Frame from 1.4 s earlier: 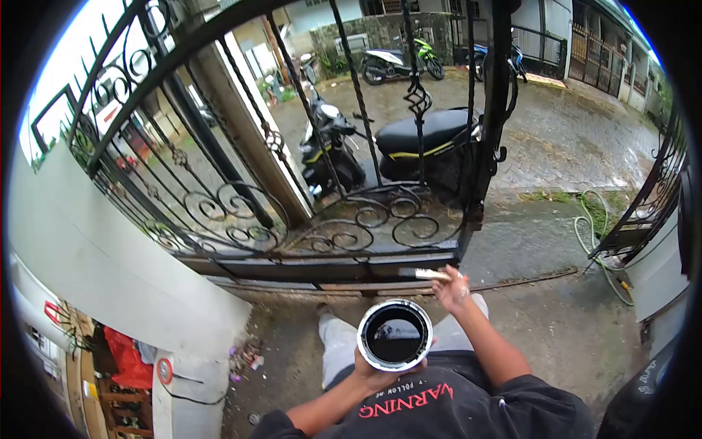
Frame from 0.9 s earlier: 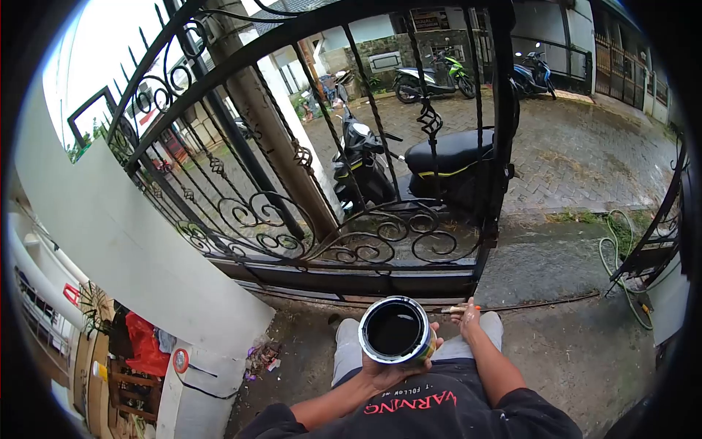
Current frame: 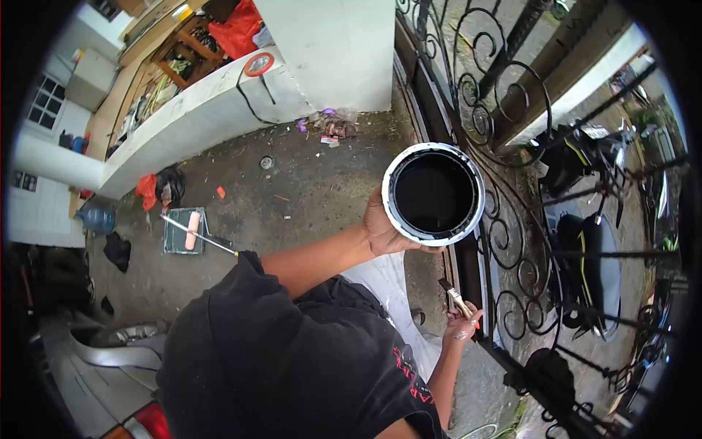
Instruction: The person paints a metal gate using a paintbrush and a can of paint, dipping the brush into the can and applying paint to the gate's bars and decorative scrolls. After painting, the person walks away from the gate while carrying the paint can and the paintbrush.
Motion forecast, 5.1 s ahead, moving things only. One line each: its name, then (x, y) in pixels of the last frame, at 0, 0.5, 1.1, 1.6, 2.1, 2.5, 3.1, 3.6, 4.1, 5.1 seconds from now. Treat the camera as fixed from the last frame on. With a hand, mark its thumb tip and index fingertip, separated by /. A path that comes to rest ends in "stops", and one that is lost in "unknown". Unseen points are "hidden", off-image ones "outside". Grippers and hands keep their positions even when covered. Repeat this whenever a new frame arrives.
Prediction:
open can of black paint: (432, 195) outside hidden (64, 106) (66, 187) (43, 193) (44, 200) (32, 213) (34, 202) (36, 181)
paintbrush with orange-tipped handle: (458, 301) (448, 178) (416, 101) (382, 116) (297, 110) (248, 111) (199, 117) hidden hidden hidden
left hand: (392, 172)/(444, 182) outside unknown
right hand: (485, 311)/(467, 303) (484, 162)/(460, 175) (448, 77)/(426, 97) (379, 91)/(382, 112) (349, 98)/(358, 102) (266, 93)/(274, 91) (193, 121)/(196, 120) (192, 84)/(194, 84) (177, 93)/(180, 97) (109, 114)/(112, 114)

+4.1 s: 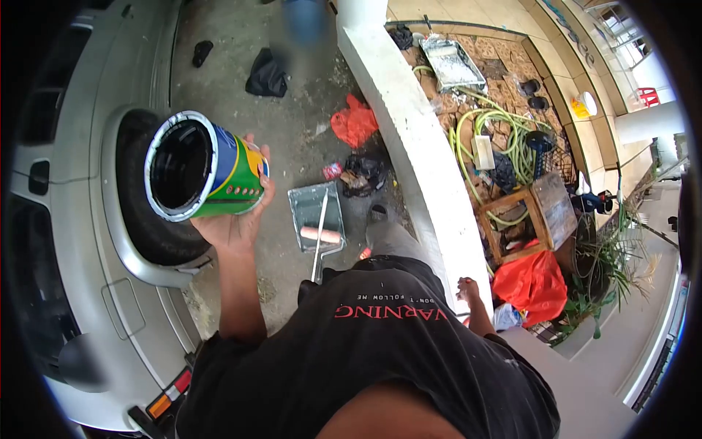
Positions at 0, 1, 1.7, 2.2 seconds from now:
open can of black paint: (204, 168) outside outside outside
left hand: (184, 196)/(243, 141) outside outside outside
right hand: (461, 278)/(456, 280) (465, 149)/(464, 159) outside outside

